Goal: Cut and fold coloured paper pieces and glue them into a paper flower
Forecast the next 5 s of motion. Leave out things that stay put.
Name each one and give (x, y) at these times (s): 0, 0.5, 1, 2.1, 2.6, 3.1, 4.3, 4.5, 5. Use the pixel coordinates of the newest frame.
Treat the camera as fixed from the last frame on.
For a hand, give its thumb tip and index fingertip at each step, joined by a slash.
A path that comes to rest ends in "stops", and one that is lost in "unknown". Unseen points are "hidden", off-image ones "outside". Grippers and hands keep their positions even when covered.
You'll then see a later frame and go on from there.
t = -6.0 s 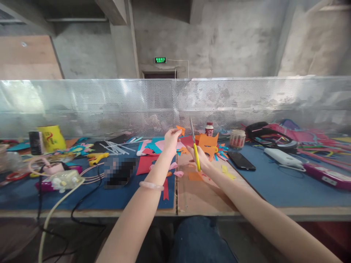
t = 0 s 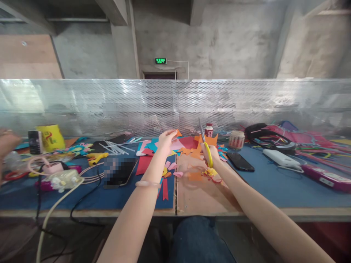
yellow-handled scissors: (206, 146) (201, 144) hidden (204, 145) (205, 145) (200, 147) (196, 151) stops
small folded orange paper piece: (178, 134) (183, 136) (183, 135) (194, 146) (193, 145) (182, 132) (181, 130) stops
left hand: (178, 132)/(176, 131) (183, 138)/(182, 135) (183, 137)/(181, 135) (196, 145)/(194, 145) (194, 144)/(191, 141) (181, 131)/(177, 131) stops

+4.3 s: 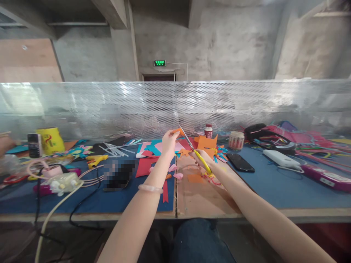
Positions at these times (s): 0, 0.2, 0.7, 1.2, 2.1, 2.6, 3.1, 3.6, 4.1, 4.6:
left hand: (179, 132)/(178, 131) (180, 132)/(178, 131) (180, 132)/(178, 131) (180, 132)/(178, 131) (179, 131)/(178, 131) (182, 131)/(181, 132) (184, 136)/(180, 130) (185, 136)/(183, 133) (180, 132)/(178, 131) (176, 130)/(174, 129)

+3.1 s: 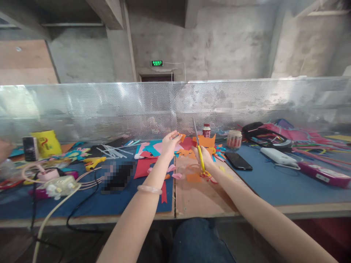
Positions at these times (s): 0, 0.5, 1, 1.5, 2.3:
yellow-handled scissors: (199, 148) (197, 149) (193, 150) (190, 152) (190, 152)
small folded orange paper piece: (182, 137) (181, 136) (179, 133) (175, 132) (175, 132)
left hand: (182, 136)/(178, 131) (183, 136)/(181, 133) (178, 132)/(175, 131) (174, 131)/(171, 130) (172, 131)/(170, 129)
right hand: (193, 149)/(193, 146) (191, 149)/(191, 149) (186, 150)/(185, 149) (185, 152)/(185, 151) (184, 154)/(184, 156)

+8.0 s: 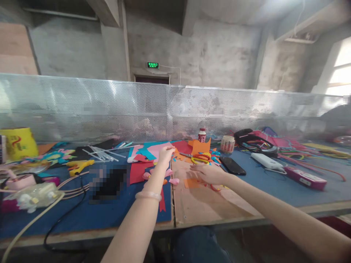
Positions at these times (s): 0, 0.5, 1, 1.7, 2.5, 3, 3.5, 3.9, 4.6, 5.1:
small folded orange paper piece: (175, 150) (178, 152) (184, 153) (185, 154) (185, 152) (186, 151) (187, 151) (188, 150) stops
left hand: (176, 149)/(175, 148) (179, 151)/(178, 149) (184, 152)/(184, 150) (185, 150)/(185, 153) (187, 151)/(187, 151) (187, 152)/(188, 151) (187, 149)/(188, 150) (189, 152)/(188, 149) (186, 149)/(187, 149) (187, 149)/(188, 149)

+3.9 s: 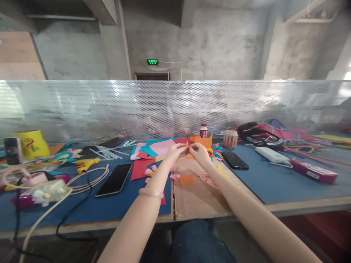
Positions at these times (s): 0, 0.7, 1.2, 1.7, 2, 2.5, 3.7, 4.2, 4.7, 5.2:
right hand: (190, 148)/(189, 149) (187, 148)/(188, 148) (188, 149)/(187, 146) (190, 146)/(187, 146) (190, 146)/(188, 146) (191, 147)/(188, 145) (192, 147)/(193, 147) (193, 146)/(193, 147) (193, 146)/(193, 146) (195, 144)/(194, 145)

